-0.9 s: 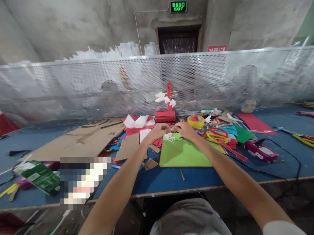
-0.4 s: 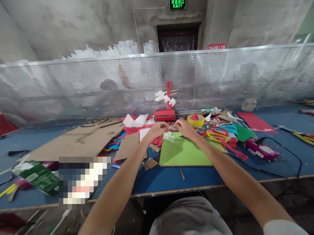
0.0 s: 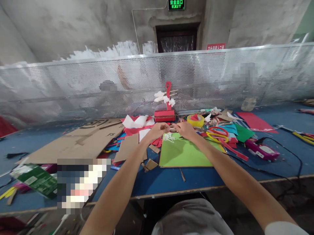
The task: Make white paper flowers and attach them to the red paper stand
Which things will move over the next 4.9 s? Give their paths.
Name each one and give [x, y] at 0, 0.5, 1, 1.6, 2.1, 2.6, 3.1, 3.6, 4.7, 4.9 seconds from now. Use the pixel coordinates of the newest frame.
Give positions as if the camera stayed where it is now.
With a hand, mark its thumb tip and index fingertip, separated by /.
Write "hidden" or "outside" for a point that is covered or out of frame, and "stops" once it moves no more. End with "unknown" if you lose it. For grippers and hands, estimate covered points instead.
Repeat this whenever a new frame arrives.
white paper strip: [144, 134] [144, 134] [144, 134] [144, 134] [147, 141] [154, 133] [163, 124] [170, 127] stops
left hand: [170, 130]/[171, 130] [170, 131]/[171, 131] [169, 129]/[167, 130] [165, 139]/[166, 138] [158, 134]/[158, 132] unknown
right hand: [172, 124]/[177, 131] [171, 126]/[178, 133] [172, 128]/[173, 131] [173, 126]/[175, 130] [173, 127]/[175, 131] [172, 128]/[176, 132] [168, 131]/[167, 128] [170, 128]/[171, 126] stops

